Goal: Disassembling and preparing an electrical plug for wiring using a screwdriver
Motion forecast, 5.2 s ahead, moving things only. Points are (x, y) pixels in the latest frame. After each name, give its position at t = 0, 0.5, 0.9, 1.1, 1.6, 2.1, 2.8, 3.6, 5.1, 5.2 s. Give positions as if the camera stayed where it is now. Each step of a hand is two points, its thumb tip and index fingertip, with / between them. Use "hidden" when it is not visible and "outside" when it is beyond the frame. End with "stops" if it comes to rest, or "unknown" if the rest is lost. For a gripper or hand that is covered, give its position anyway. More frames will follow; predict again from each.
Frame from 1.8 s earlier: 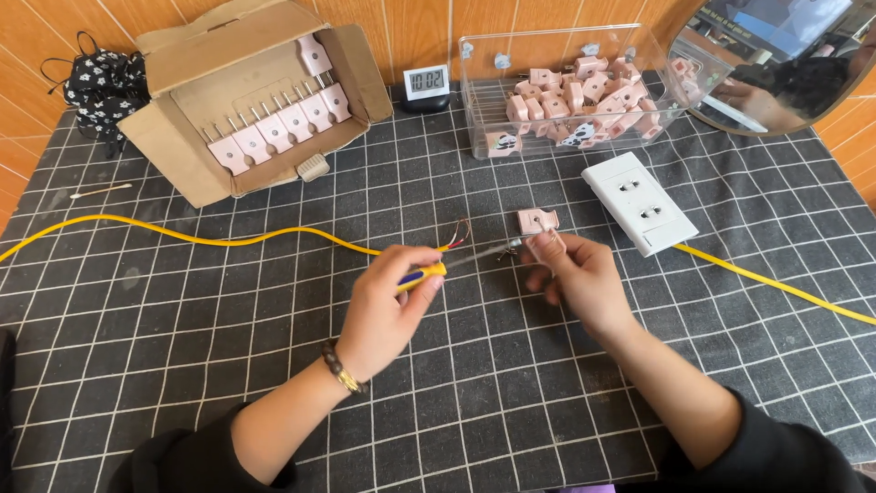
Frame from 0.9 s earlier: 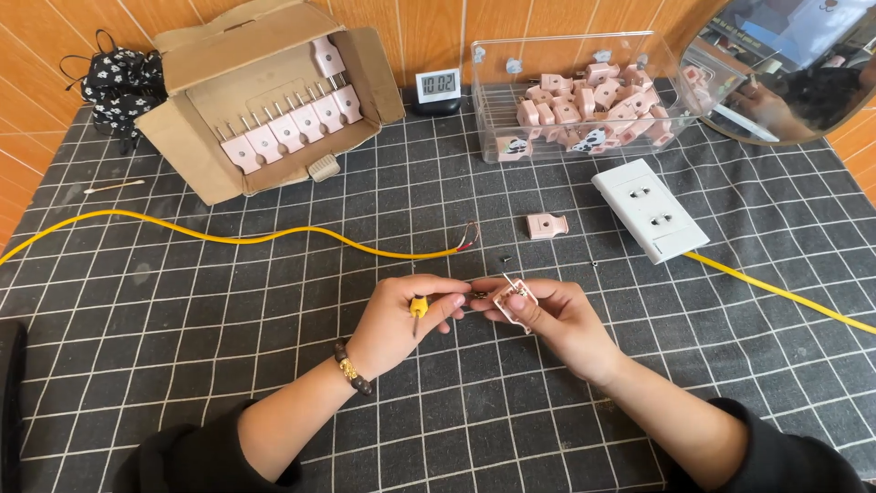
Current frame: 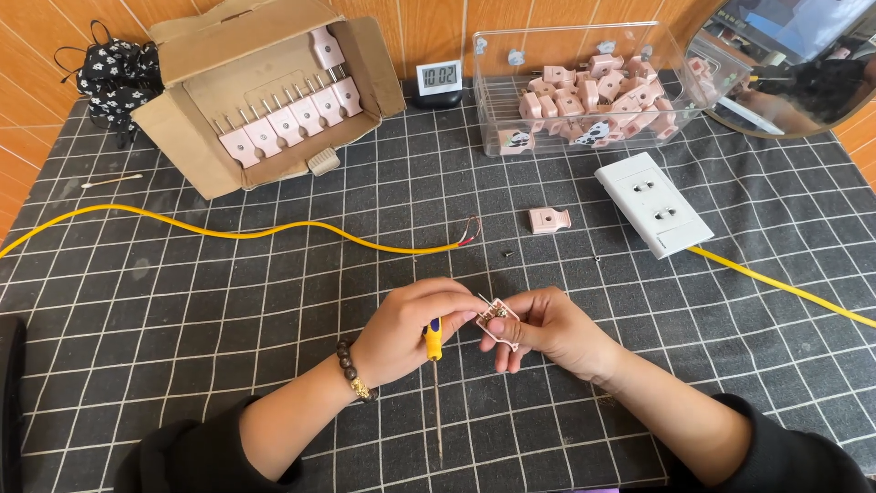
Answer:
yellow and blue screwdriver: (434, 359) (464, 266) (463, 283) (463, 280) (463, 282) (466, 281) (469, 278) (441, 254) stops
pink plug body with metal prongs: (500, 322) (540, 261) (542, 257) (543, 255) (543, 255) (543, 256) (543, 256) (559, 230) (507, 289) (504, 292)
pink plug cover: (549, 219) (549, 219) (549, 219) (549, 219) (549, 219) (549, 219) (549, 219) (549, 219) (486, 294) (489, 296)
left hand: (468, 310)/(486, 303) (448, 277)/(452, 249) (444, 287)/(463, 275) (441, 284)/(459, 274) (443, 287)/(458, 276) (443, 289)/(459, 278) (455, 300)/(471, 278) (417, 290)/(442, 269) (483, 322)/(490, 282) (485, 322)/(490, 283)
right hand: (486, 323)/(478, 334) (531, 256)/(519, 253) (532, 256)/(522, 249) (532, 257)/(524, 248) (534, 261)/(529, 246) (532, 263)/(529, 247) (530, 263)/(530, 248) (555, 238)/(556, 236) (519, 270)/(485, 289) (516, 274)/(479, 293)

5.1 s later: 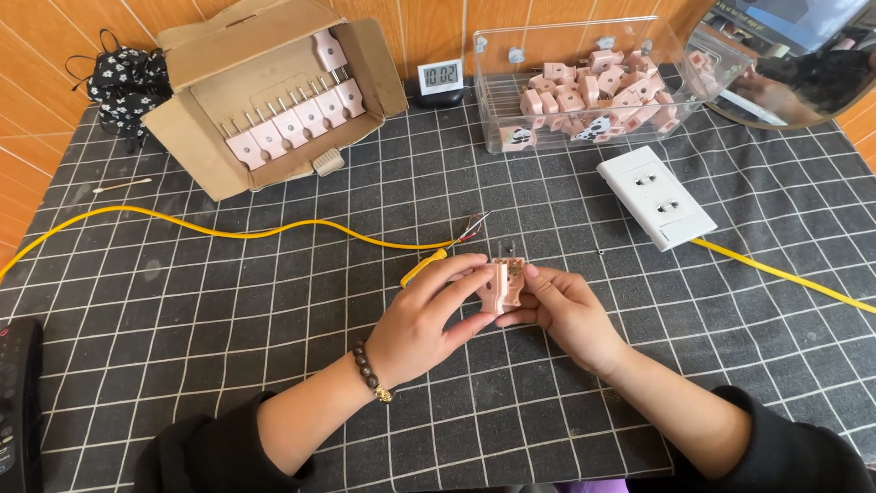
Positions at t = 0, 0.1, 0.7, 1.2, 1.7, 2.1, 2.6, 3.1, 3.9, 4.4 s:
pink plug body with metal prongs: (512, 282) (509, 285) (503, 295) (516, 251) (581, 255) (562, 257) (551, 266) (535, 270) (540, 271) (548, 268)
pink plug cover: (491, 288) (494, 289) (493, 296) (511, 255) (578, 259) (559, 261) (548, 269) (532, 274) (538, 275) (544, 272)
left hand: (489, 315)/(495, 275) (491, 314)/(495, 276) (494, 319)/(500, 284) (467, 289)/(475, 264) (488, 330)/(507, 291) (476, 318)/(493, 313) (473, 300)/(473, 287) (469, 297)/(473, 287) (486, 328)/(480, 324) (473, 301)/(477, 298)
right hand: (523, 263)/(491, 283) (520, 267)/(484, 287) (511, 280)/(478, 299) (516, 268)/(515, 248) (576, 268)/(596, 262) (564, 268)/(580, 263) (554, 281)/(568, 271) (536, 288)/(537, 270) (538, 286)/(531, 281) (549, 282)/(563, 282)

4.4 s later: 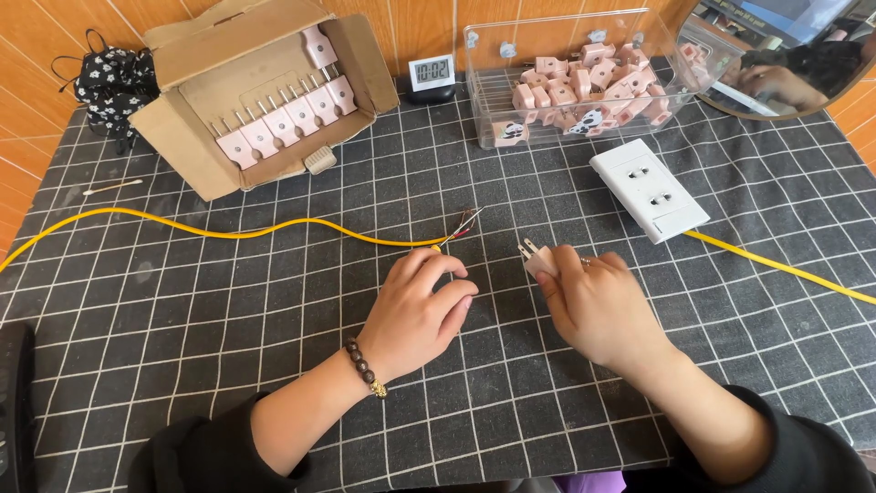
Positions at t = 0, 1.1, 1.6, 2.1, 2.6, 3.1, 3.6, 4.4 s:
pink plug body with metal prongs: (541, 263) (499, 279) (483, 290) (481, 294) (463, 278) (475, 295) (486, 314) (547, 245)
pink plug cover: (538, 267) (498, 284) (480, 295) (477, 297) (459, 280) (471, 297) (480, 316) (545, 248)
small black screw: hidden (498, 290) (481, 301) hidden hidden hidden hidden (545, 250)
left hand: (467, 297)/(470, 294) (474, 301)/(482, 294) (481, 309)/(470, 263) (483, 305)/(485, 280) (465, 284)/(463, 267) (477, 301)/(474, 283) (488, 321)/(487, 297) (428, 278)/(434, 244)
right hand: (542, 276)/(556, 276) (491, 305)/(486, 282) (478, 321)/(472, 295) (485, 326)/(478, 294) (530, 285)/(523, 273) (511, 280)/(510, 275) (490, 305)/(484, 315) (538, 260)/(535, 244)

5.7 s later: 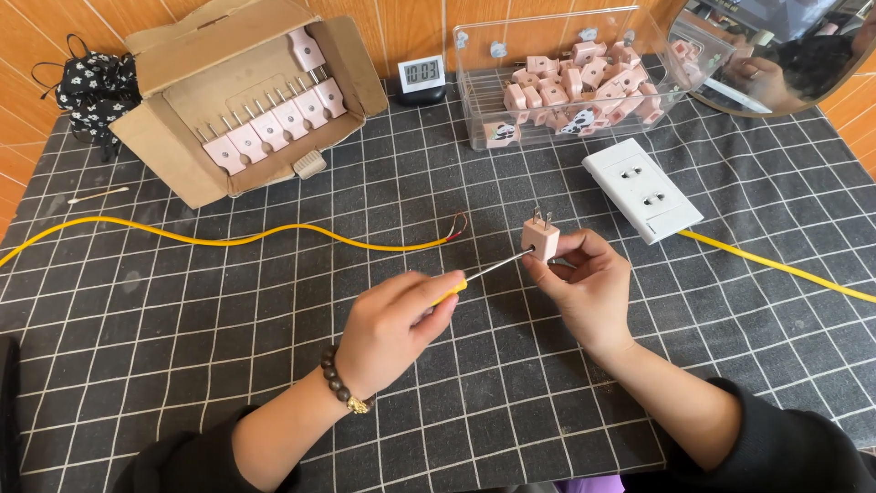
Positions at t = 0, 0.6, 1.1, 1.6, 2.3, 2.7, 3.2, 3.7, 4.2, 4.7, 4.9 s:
left hand: (446, 293)/(464, 277) (447, 291)/(463, 278) (449, 293)/(456, 268) (443, 292)/(453, 287) (439, 286)/(454, 268) (436, 284)/(455, 271) (437, 284)/(447, 266) (440, 288)/(454, 274) (440, 290)/(456, 283) (440, 292)/(445, 274) (440, 287)/(451, 274)
right hand: (523, 262)/(545, 249) (520, 263)/(545, 254) (525, 250)/(537, 239) (527, 252)/(532, 237) (523, 263)/(547, 249) stops

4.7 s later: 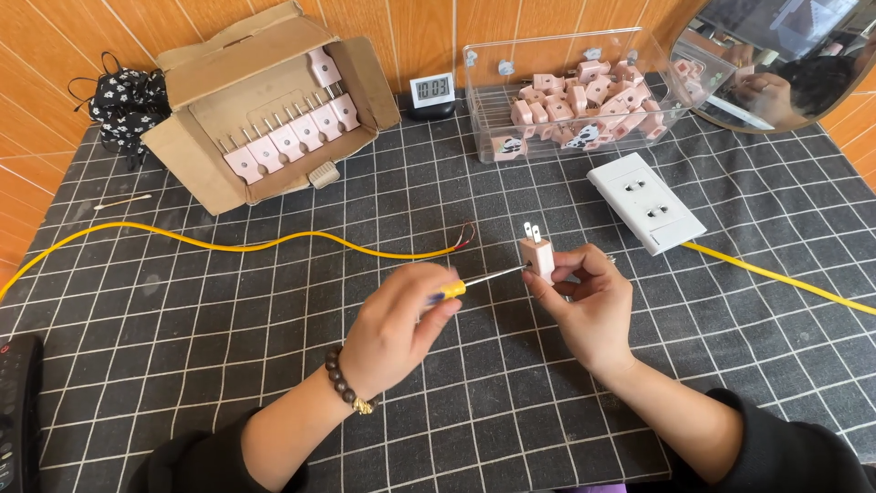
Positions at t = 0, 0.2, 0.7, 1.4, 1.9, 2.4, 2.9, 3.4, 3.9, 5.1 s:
yellow and blue screwdriver: (458, 288) (461, 285) (463, 287) (467, 286) (462, 289) (470, 295) (474, 307) (471, 300) (465, 286) hidden
pink plug body with metal prongs: (537, 257) (540, 256) (540, 257) (545, 256) (553, 254) (559, 243) (558, 246) (551, 253) (538, 254) (503, 298)
pink plug cover: (531, 260) (533, 257) (533, 258) (539, 257) (547, 256) (556, 245) (555, 249) (545, 257) (534, 257) (504, 304)
small black screw: (530, 264) (532, 263) (532, 264) (536, 263) (546, 262) (554, 248) (553, 252) (542, 260) (534, 259) hidden
left hand: (451, 296)/(455, 280) (450, 293)/(461, 280) (453, 299)/(468, 296) (455, 298)/(465, 279) (456, 300)/(469, 273) (457, 302)/(478, 294) (457, 294)/(492, 323) (460, 297)/(481, 305) (462, 298)/(470, 276) (482, 312)/(484, 291)
right hand: (528, 278)/(550, 265) (529, 276)/(552, 262) (527, 276)/(549, 262) (531, 275)/(552, 263) (543, 274)/(561, 267) (542, 259)/(551, 239) (537, 264)/(553, 249) (536, 273)/(559, 257) (525, 270)/(543, 256) (502, 307)/(502, 287)

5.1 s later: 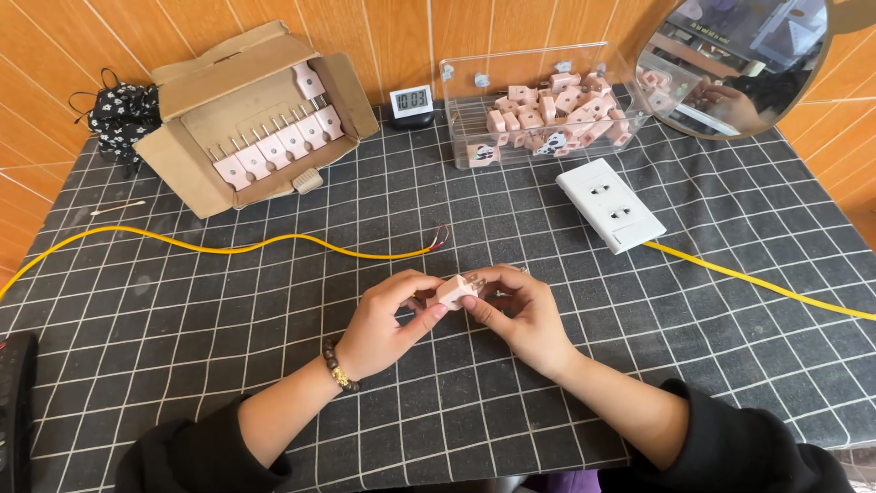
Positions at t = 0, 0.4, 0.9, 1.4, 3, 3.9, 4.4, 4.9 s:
pink plug body with metal prongs: (457, 290) (448, 290) hidden hidden (274, 90) stops
pink plug cover: (458, 296) (448, 295) hidden hidden (274, 90) stops
pink plug casing: (483, 155) (483, 155) (483, 155) (483, 155) (483, 155) (483, 155) (484, 150) (506, 144)
left hand: (445, 307)/(447, 287) (433, 299)/(432, 265) (298, 104)/(292, 101) (287, 107)/(294, 98) (576, 209)/(605, 143) (558, 484)/(610, 464) (399, 282)/(408, 271) (412, 284)/(422, 273)
right hand: (464, 302)/(465, 284) (456, 305)/(460, 289) (469, 298)/(464, 290) (465, 301)/(461, 299) outside (460, 128)/(457, 138) (478, 141)/(466, 141) (493, 123)/(494, 132)

